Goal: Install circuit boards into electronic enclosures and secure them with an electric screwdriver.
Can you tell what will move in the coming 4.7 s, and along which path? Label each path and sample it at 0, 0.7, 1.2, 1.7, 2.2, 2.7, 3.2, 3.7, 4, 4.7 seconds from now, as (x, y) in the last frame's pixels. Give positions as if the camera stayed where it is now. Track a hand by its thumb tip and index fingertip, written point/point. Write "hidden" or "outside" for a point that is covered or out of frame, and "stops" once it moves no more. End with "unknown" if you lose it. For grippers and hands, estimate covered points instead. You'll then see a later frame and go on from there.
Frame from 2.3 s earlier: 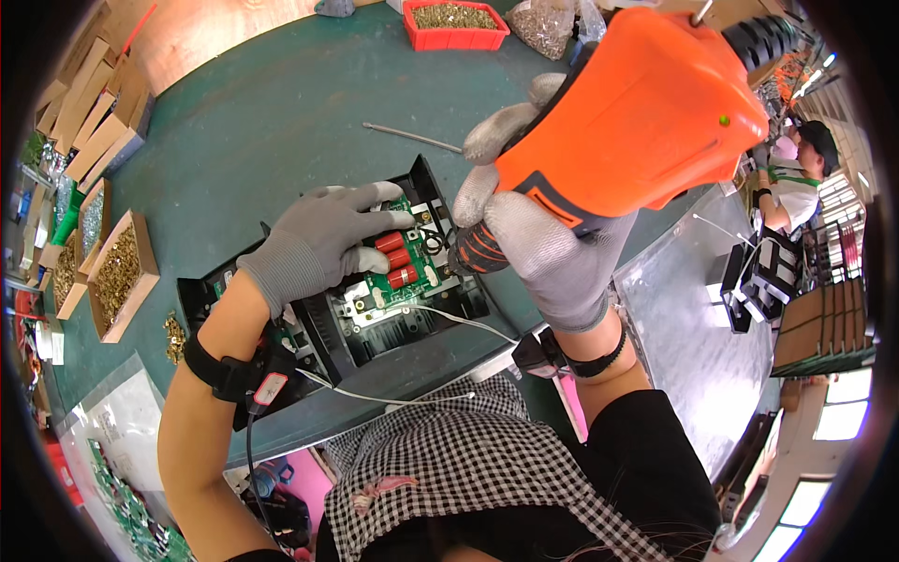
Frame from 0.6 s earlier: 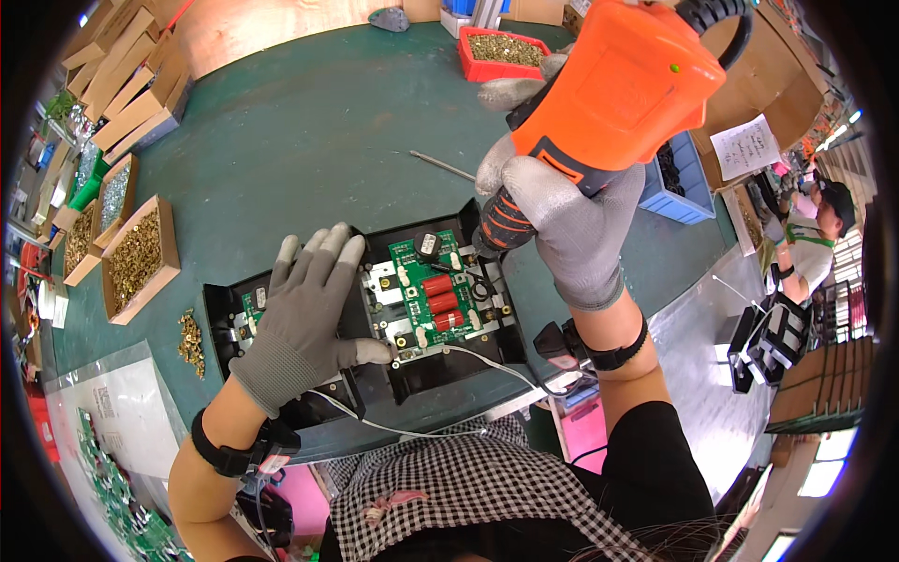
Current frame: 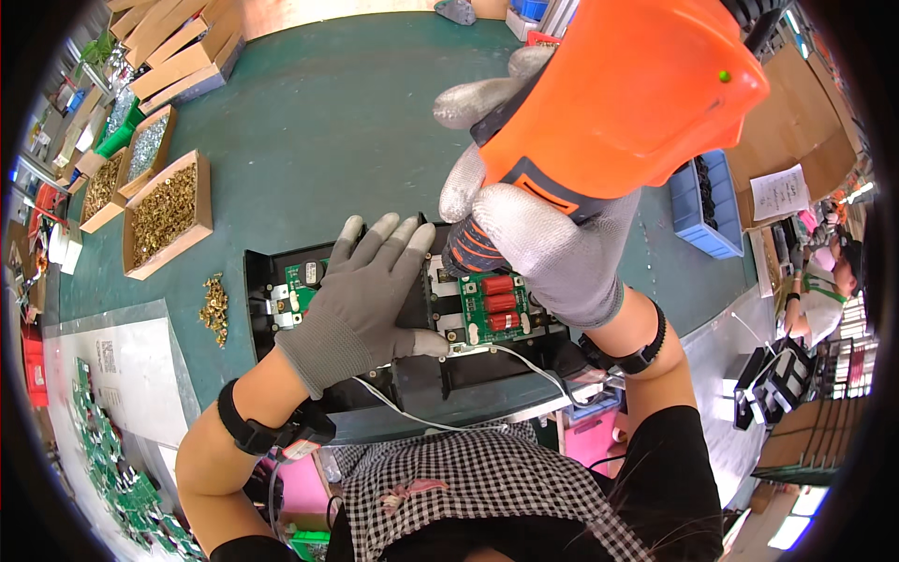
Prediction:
orange electric screwdriver: (583, 133) (553, 137) (718, 241) (358, 170) (391, 172) (390, 154) (401, 152) (156, 211) (175, 201) (171, 187)
black enclosure with green circuit board: (312, 316) (312, 316) (312, 316) (339, 326) (345, 327) (344, 322) (345, 326) (336, 335) (370, 330) (371, 335)
left hand: (442, 351)/(422, 228) (446, 345)/(425, 229) (304, 354)/(280, 229) (312, 359)/(295, 249) (313, 349)/(307, 252) (304, 343)/(304, 255) (302, 342)/(304, 255) (298, 271)/(323, 240) (318, 265)/(330, 236) (328, 272)/(335, 243)
right hand: (479, 196)/(504, 51) (466, 198)/(472, 82) (576, 179)/(533, 18) (338, 210)/(359, 68) (354, 217)/(384, 97) (352, 206)/(383, 62) (351, 206)/(377, 78) (174, 271)/(171, 152) (174, 266)/(174, 173) (166, 255)/(185, 155)

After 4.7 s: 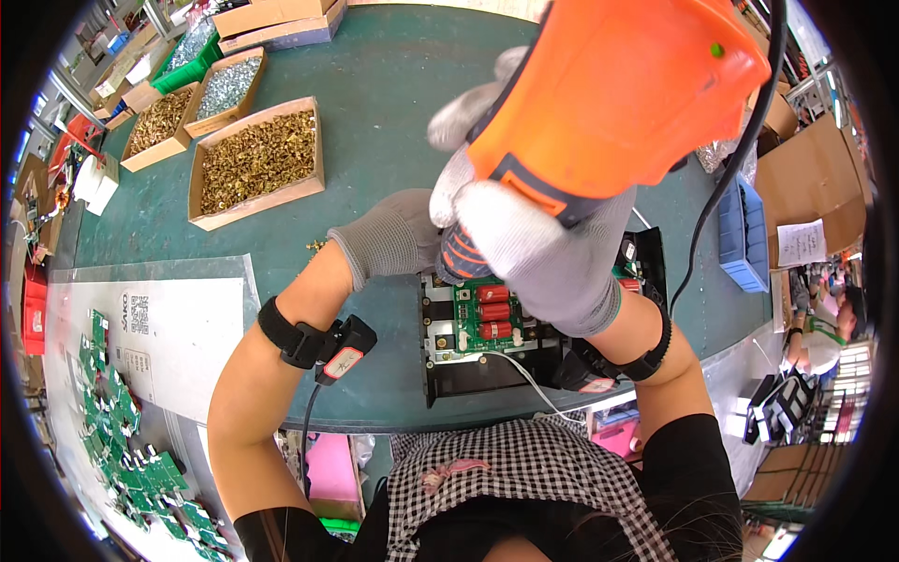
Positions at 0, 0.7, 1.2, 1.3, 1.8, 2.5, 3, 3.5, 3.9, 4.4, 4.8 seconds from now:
orange electric screwdriver: (576, 133) (669, 78) (494, 58) stops
black enclosure with green circuit board: (629, 281) (629, 281) (629, 281) (619, 298) (638, 384) (726, 464) (734, 461) (740, 454) stops
black enclosure with green circuit board: (489, 320) (506, 321) (551, 362) (542, 363) (524, 355) (495, 332) (523, 379) (647, 412) (689, 402) (773, 467) (766, 494)
empty black enclosure with white wires: (794, 403) (794, 403) (794, 403) (794, 403) (794, 403) (794, 403) (794, 403) (786, 389) (787, 372) (808, 395) (808, 395)
empty black enclosure with white wires: (773, 410) (773, 410) (773, 410) (773, 410) (773, 410) (773, 410) (773, 410) (761, 401) (764, 375) (781, 382) (781, 382)
empty black enclosure with white wires: (754, 414) (754, 414) (754, 414) (754, 414) (754, 414) (754, 414) (754, 414) (737, 401) (744, 377) (758, 378) (758, 378)
left hand: (455, 254)/(463, 227) (454, 236)/(461, 199) (534, 290)/(565, 270) (534, 291)/(572, 284) (520, 272)/(540, 276) (481, 268)/(506, 267) (498, 318)/(535, 297) (664, 477)/(716, 392) (703, 405)/(733, 371) (753, 408)/(761, 409) (733, 453)/(738, 457)
right hand: (448, 195)/(473, 93) (691, 97)/(696, 43) (671, 275)/(676, 248) (631, 305)/(629, 284) (660, 365)/(664, 331) (730, 477)/(733, 474) (747, 467)/(752, 463) (746, 425)/(749, 422) (746, 401)/(744, 400) (749, 441)/(758, 424) (758, 471)/(758, 463)

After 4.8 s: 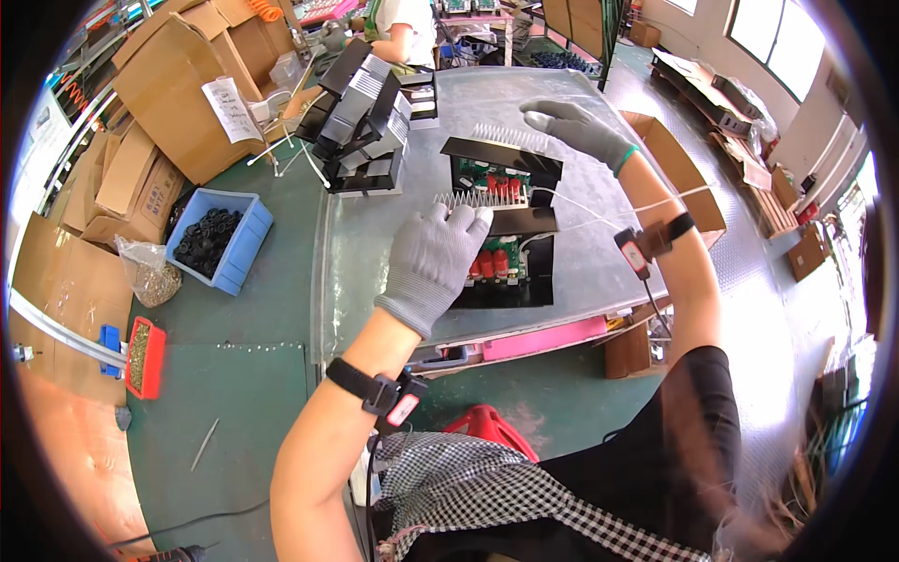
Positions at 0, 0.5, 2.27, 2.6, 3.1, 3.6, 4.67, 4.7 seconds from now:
black enclosure with green circuit board: (494, 253) (547, 145) stops
empty black enclosure with white wires: (351, 81) (351, 81) (307, 97) (212, 418) (270, 544) outside outside outside
empty black enclosure with white wires: (371, 129) (371, 129) (371, 129) (371, 129) (371, 129) (350, 123) (235, 448) (240, 452)
left hand: (467, 237)/(479, 216) (330, 350)/(328, 310) (307, 560)/(296, 545) (202, 494)/(171, 476) outside/(236, 557) outside outside outside
right hand: (530, 121)/(524, 113) (577, 319)/(554, 294) (296, 37)/(304, 31) (159, 376)/(150, 391) (283, 158)/(272, 127) (381, 68)/(380, 60) (207, 464)/(212, 474) (210, 469)/(215, 479)

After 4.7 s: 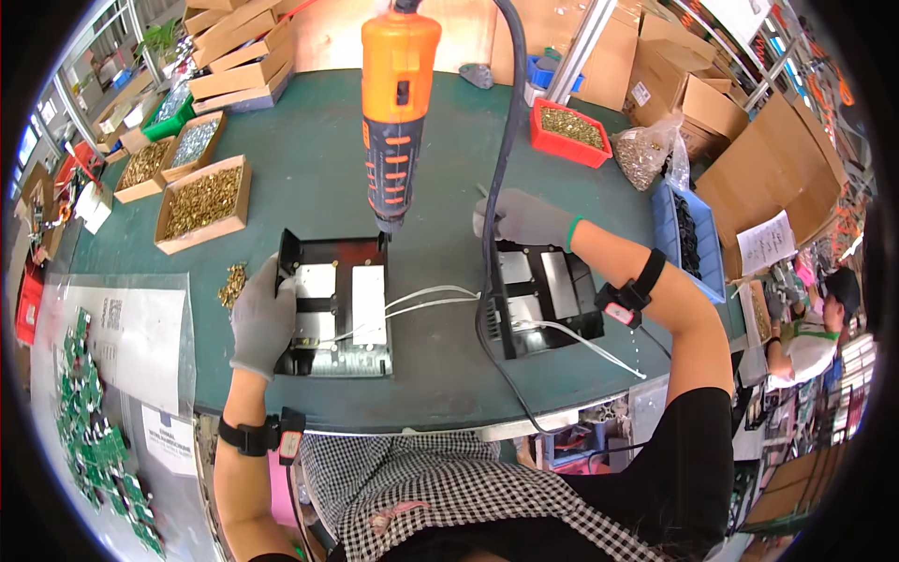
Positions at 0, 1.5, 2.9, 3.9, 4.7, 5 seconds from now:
empty black enclosure with white wires: (333, 303) (309, 288) (292, 253) (310, 307) stops
empty black enclosure with white wires: (545, 295) (495, 305) stops
blue bin of black parts: (688, 239) (683, 270) (552, 527) (581, 501) hidden hidden
blue water bottle with handle: hidden hidden hidden (235, 463) (278, 454) (283, 461)
round blue bottle lid: hidden hidden hidden (222, 465) (264, 461) (275, 460)
left hand: (283, 282)/(279, 257) (264, 267)/(270, 252) (254, 222)/(262, 208) (296, 447)/(295, 436) (276, 454)/(284, 460) (287, 480)/(297, 482)
right hand: (497, 231)/(482, 233) (693, 313)/(691, 315) outside (515, 470)/(507, 464) (312, 463)/(307, 459) (308, 469)/(309, 467)

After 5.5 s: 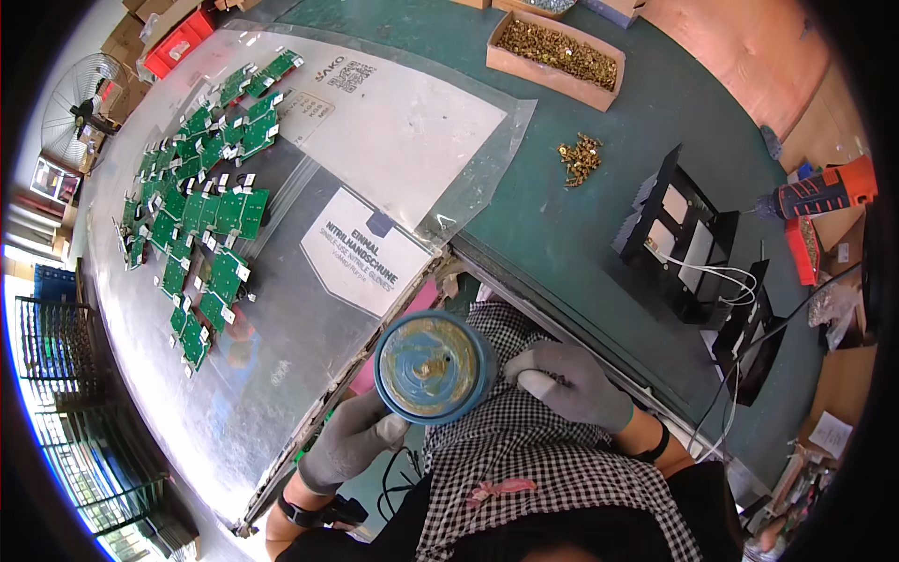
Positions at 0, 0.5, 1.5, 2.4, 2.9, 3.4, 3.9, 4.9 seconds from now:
blue water bottle with handle: (442, 368) (543, 217) (466, 292) (441, 331) (521, 556) outside outside hidden
round blue bottle lid: (428, 367) (552, 159) (423, 294) (241, 286) (260, 324) (254, 327) (263, 324) (264, 313)
left hand: (405, 415)/(418, 406) (529, 300)/(531, 268) (450, 343)/(424, 200) (200, 333)/(213, 243) (202, 338)/(232, 294) (195, 343)/(240, 302) (205, 344)/(241, 294) (208, 349)/(243, 279)
right hand: (520, 383)/(509, 376) (553, 274)/(537, 258) (480, 332)/(494, 334) (482, 374)/(498, 360) (599, 541)/(596, 482) outside/(613, 523) outside/(669, 517) outside/(711, 521)

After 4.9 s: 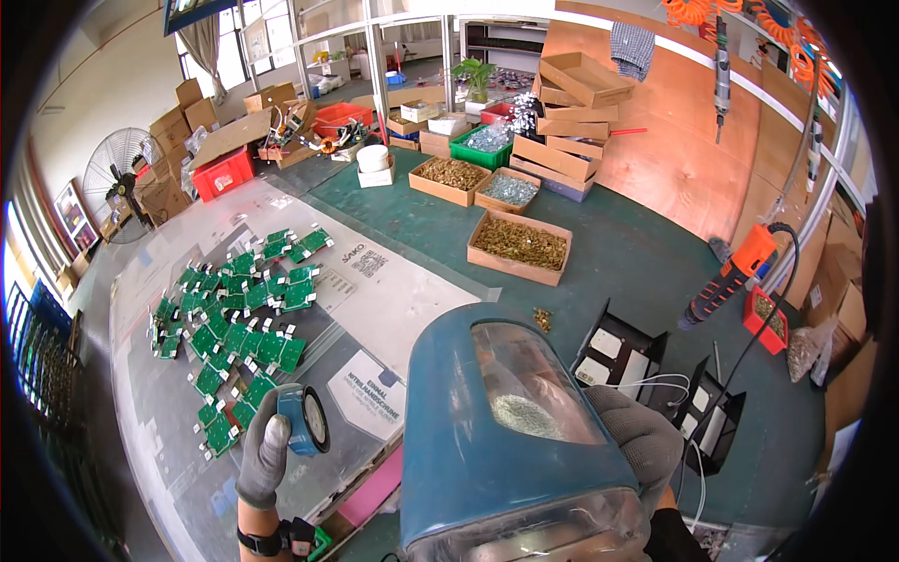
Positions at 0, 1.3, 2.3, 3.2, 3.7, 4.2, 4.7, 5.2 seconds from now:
blue water bottle with handle: (517, 436) (445, 467) (425, 481) (423, 503) (399, 480) hidden hidden hidden
round blue bottle lid: (302, 419) (341, 429) (397, 490) (397, 511) (380, 486) hidden hidden hidden
left hand: (278, 419)/(295, 391) (345, 481)/(317, 373) (422, 504)/(385, 465) (408, 536)/(407, 501) (348, 497)/(342, 479) (317, 483)/(283, 468) (312, 478)/(280, 463) (511, 406)/(493, 371)
right hand: (574, 530)/(587, 489) (482, 488)/(494, 489) (438, 498)/(452, 494) (434, 512)/(441, 508) (414, 484)/(411, 478) (420, 488)/(414, 477) (409, 491)/(406, 487) (533, 499)/(518, 492)

